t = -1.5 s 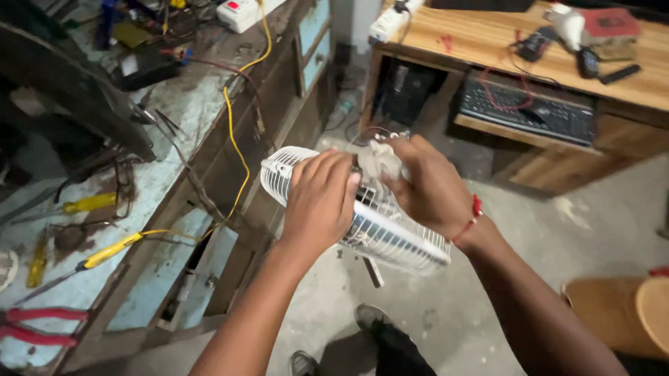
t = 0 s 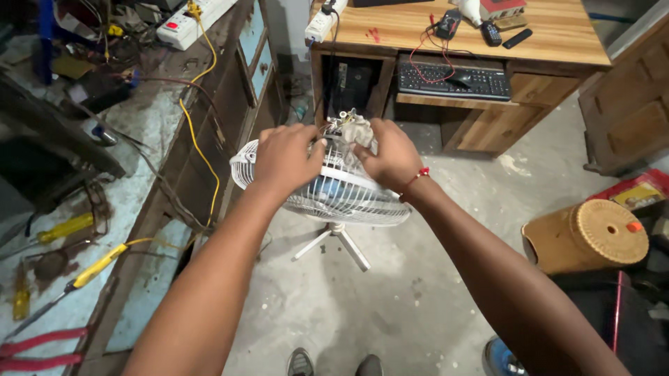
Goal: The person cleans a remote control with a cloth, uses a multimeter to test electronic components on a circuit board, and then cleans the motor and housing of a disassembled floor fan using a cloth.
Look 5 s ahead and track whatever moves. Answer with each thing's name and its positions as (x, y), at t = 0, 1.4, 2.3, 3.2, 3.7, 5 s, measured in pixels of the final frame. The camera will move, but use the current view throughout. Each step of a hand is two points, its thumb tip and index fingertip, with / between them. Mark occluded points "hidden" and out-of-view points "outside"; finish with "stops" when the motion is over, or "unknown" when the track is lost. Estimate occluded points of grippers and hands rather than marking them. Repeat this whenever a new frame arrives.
white pedestal fan: (326, 188) (318, 174) (313, 168) (310, 162) (313, 164) (307, 164)
dirty grey cloth: (356, 138) (323, 133) (339, 154) (382, 181) (323, 164) (363, 168)
left hand: (322, 143)/(316, 139) (313, 156)/(311, 150) (309, 158)/(310, 149) (305, 152)/(308, 143) (308, 154)/(309, 145) (307, 157)/(307, 145)
right hand: (354, 146)/(369, 130) (328, 146)/(323, 128) (355, 168)/(344, 155) (386, 195)/(384, 173) (331, 196)/(320, 165) (382, 177)/(370, 156)

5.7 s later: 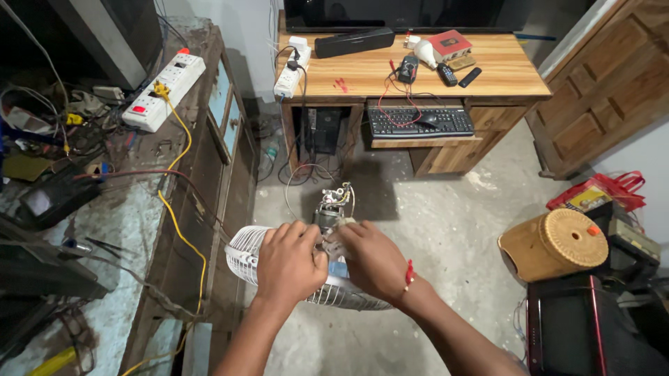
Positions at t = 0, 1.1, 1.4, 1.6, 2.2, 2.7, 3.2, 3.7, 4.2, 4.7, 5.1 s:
dirty grey cloth: (337, 240) (345, 245) (348, 256) (352, 261) (350, 248) (351, 241) (347, 258) (359, 261) (359, 248) (368, 267) (367, 261)
right hand: (352, 257)/(336, 241) (336, 230)/(337, 216) (342, 234)/(339, 215) (343, 254)/(351, 243) (339, 228)/(350, 220) (342, 231)/(345, 221) (341, 264)/(348, 260) (345, 243)/(354, 239) (342, 233)/(349, 227) (367, 282)/(371, 268) (360, 250)/(365, 240)

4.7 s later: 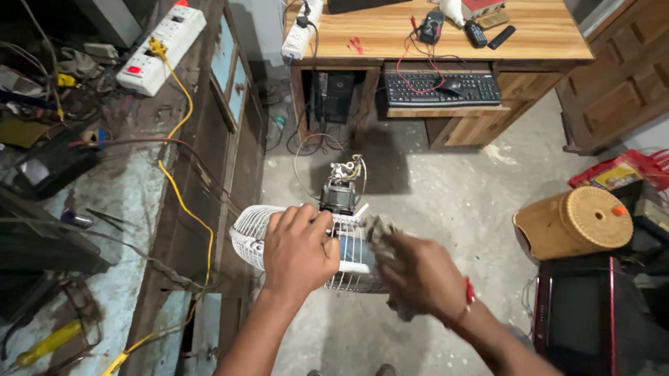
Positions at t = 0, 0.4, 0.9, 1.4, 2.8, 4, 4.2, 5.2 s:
white pedestal fan: (325, 244) (328, 245) (330, 244) (332, 246) (336, 245) (337, 244) (338, 245) (344, 246)
dirty grey cloth: (384, 249) (382, 241) (375, 226) (382, 239) (390, 242) (386, 227) (386, 231) (400, 251)
left hand: (327, 238)/(324, 230) (326, 240)/(326, 229) (328, 239)/(327, 229) (331, 241)/(330, 226) (328, 242)/(328, 232) (334, 240)/(333, 228) (332, 238)/(331, 229) (379, 240)/(373, 212)
right hand: (383, 264)/(386, 249) (375, 229)/(381, 218) (357, 208)/(363, 199) (388, 258)/(385, 244) (375, 210)/(383, 213) (374, 210)/(377, 198) (380, 211)/(382, 200) (408, 251)/(416, 236)

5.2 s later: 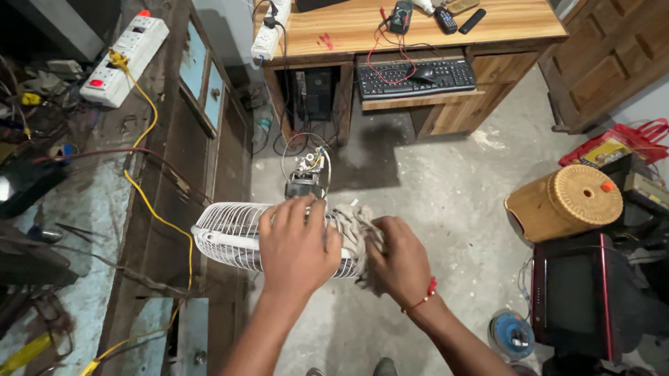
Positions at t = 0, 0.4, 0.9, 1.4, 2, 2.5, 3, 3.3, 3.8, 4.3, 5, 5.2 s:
white pedestal fan: (290, 235) (294, 236) (304, 231) (302, 233) (289, 237) (285, 249) (288, 258) (292, 259) (287, 257) (273, 251) (275, 247) (284, 244)
dirty grey cloth: (358, 238) (359, 234) (337, 211) (356, 236) (348, 237) (363, 212) (370, 235) (375, 282) (373, 241) (364, 206) (382, 241) (384, 269)
left hand: (326, 227)/(318, 200) (327, 236)/(319, 218) (327, 236)/(319, 222) (319, 232)/(314, 222) (315, 233)/(305, 224) (324, 241)/(313, 232) (324, 241)/(314, 228) (325, 241)/(313, 231) (325, 239)/(314, 230) (320, 243)/(311, 234) (324, 241)/(314, 234) (322, 240)/(316, 228)
right hand: (365, 237)/(373, 221) (350, 212)/(355, 208) (328, 202)/(332, 198) (364, 247)/(361, 232) (363, 228)/(361, 221) (344, 198)/(344, 195) (363, 211)/(370, 214) (378, 278)/(376, 265) (371, 216)/(368, 210) (342, 201)/(338, 195) (372, 217)/(376, 218) (386, 254)/(391, 246)

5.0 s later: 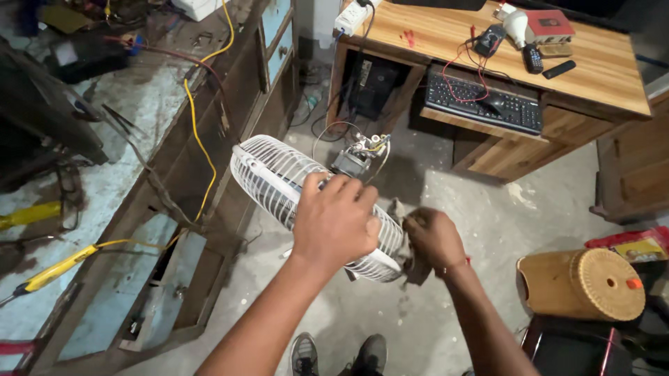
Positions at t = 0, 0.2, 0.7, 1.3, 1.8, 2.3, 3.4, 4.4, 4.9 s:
white pedestal fan: (323, 204) (332, 204) (340, 200) (337, 192) (329, 192) (329, 192) (326, 193) (341, 193) (339, 191)
dirty grey cloth: (409, 245) (405, 271) (392, 270) (386, 219) (382, 208) (406, 240) (385, 237) (372, 212) (398, 248)
left hand: (371, 214)/(365, 204) (369, 214)/(367, 200) (375, 205)/(358, 190) (369, 202)/(355, 190) (366, 201)/(354, 188) (364, 201)/(353, 190) (381, 197)/(366, 185) (383, 206)/(374, 201) (381, 206)/(372, 199)
right hand: (408, 219)/(409, 222) (413, 256)/(418, 251) (403, 251)/(404, 248) (372, 196)/(367, 193) (359, 190)/(354, 191) (393, 214)/(384, 213) (400, 203)/(397, 203) (370, 207)/(365, 206) (404, 242)/(402, 234)

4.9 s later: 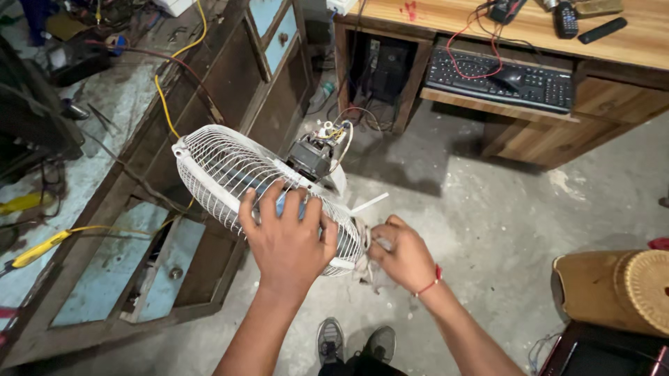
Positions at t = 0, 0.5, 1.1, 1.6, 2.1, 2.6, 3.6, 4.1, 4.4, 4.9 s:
white pedestal fan: (274, 196) (272, 197) (260, 198) (263, 205) (263, 201) (263, 196) (268, 198) (272, 198) (275, 196) (282, 197)
dirty grey cloth: (365, 253) (372, 269) (363, 207) (364, 213) (383, 254) (362, 207) (362, 280) (362, 272) (364, 237) (351, 213)
left hand: (322, 213)/(312, 204) (320, 215)/(312, 207) (328, 219)/(317, 205) (333, 224)/(318, 214) (332, 223)/(318, 213) (329, 222)/(319, 203) (318, 219)/(311, 212) (317, 220)/(311, 216) (319, 222)/(312, 216) (322, 222)/(315, 215)
right hand: (372, 247)/(371, 238) (373, 254)/(373, 246) (339, 192)/(338, 190) (359, 204)/(361, 201) (376, 230)/(373, 228) (338, 192)/(335, 193) (372, 265)/(371, 264) (372, 246)/(370, 246) (362, 212)/(361, 212) (345, 202)/(345, 200)

